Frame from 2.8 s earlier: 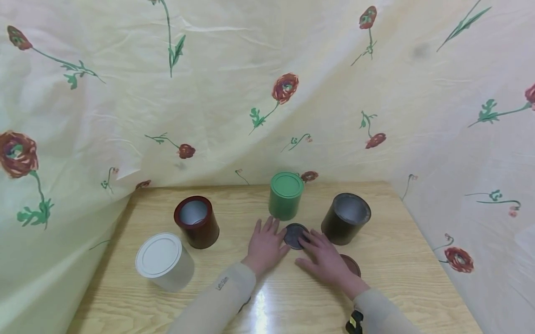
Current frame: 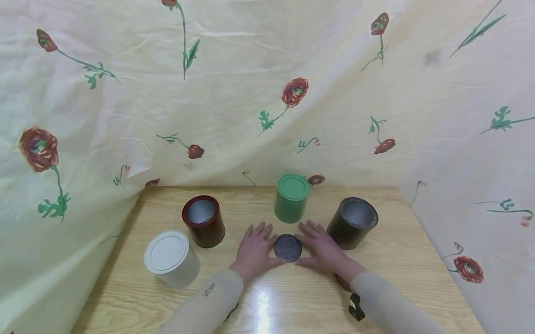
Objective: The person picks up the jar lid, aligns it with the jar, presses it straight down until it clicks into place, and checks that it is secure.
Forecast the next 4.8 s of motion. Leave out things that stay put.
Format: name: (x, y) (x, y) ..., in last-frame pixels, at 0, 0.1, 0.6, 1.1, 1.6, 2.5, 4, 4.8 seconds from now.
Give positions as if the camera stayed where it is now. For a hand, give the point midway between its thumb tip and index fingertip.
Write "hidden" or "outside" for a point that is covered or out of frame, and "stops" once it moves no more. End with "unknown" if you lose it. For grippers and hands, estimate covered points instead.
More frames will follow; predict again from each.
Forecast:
black round lid: (288, 248) (288, 248) (286, 246) (286, 238) (288, 229) (302, 211) (341, 197) (359, 202)
left hand: (290, 249) (290, 249) (288, 248) (288, 239) (289, 230) (303, 213) (342, 197) (361, 202)
right hand: (304, 249) (304, 249) (302, 246) (302, 240) (305, 231) (320, 214) (360, 202) (380, 206)

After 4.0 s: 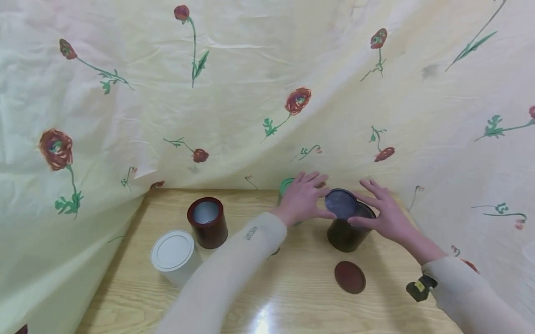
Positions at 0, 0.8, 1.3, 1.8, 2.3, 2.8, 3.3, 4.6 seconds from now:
black round lid: (341, 203) (359, 209) (360, 213) (360, 215) (359, 215) stops
left hand: (342, 204) (361, 209) (362, 213) stops
right hand: (360, 209) (379, 213) (380, 216) (378, 217) (378, 216) (376, 219) stops

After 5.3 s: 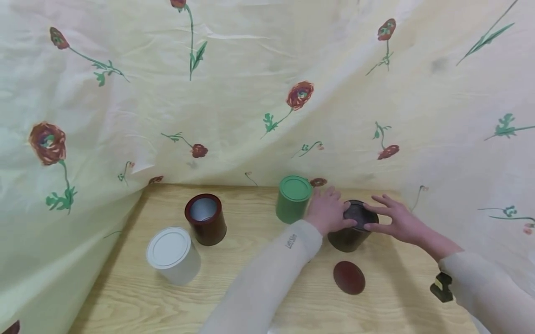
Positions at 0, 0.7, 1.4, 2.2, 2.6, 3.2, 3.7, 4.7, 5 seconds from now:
left hand: (362, 214) (362, 212) (352, 223) (347, 255) (344, 263) (341, 270) (341, 274) (348, 278) (348, 278)
right hand: (374, 218) (374, 216) (398, 218) (394, 253) (381, 270) (373, 278) (371, 280) (365, 282) (365, 283)

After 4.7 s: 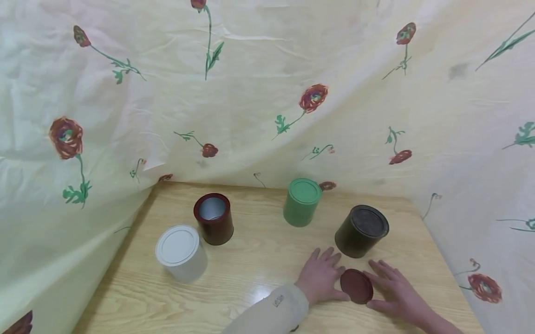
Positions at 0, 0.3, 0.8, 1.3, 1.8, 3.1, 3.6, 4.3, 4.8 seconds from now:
dark red round lid: (356, 286) (356, 287) (356, 289) (352, 286) (346, 281) (341, 263) (327, 241) (299, 217) (280, 208)
left hand: (356, 285) (356, 285) (356, 286) (353, 283) (345, 277) (338, 258) (326, 238) (299, 216) (279, 208)
right hand: (374, 289) (374, 291) (374, 293) (371, 289) (365, 285) (361, 265) (347, 243) (320, 219) (300, 210)

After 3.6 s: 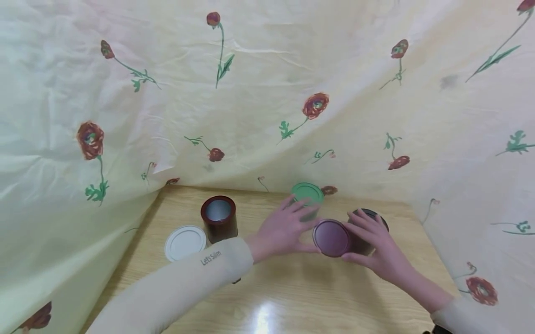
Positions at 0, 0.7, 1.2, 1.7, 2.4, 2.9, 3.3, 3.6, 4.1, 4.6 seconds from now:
dark red round lid: (332, 238) (306, 217) (287, 209) (266, 205) (243, 201) (229, 199) (220, 197) (218, 199) (218, 205) (218, 207)
left hand: (330, 236) (304, 216) (285, 209) (266, 205) (242, 202) (227, 200) (219, 199) (217, 200) (217, 205) (216, 207)
right hand: (351, 241) (324, 218) (305, 211) (285, 206) (260, 202) (246, 199) (238, 198) (235, 199) (234, 204) (232, 206)

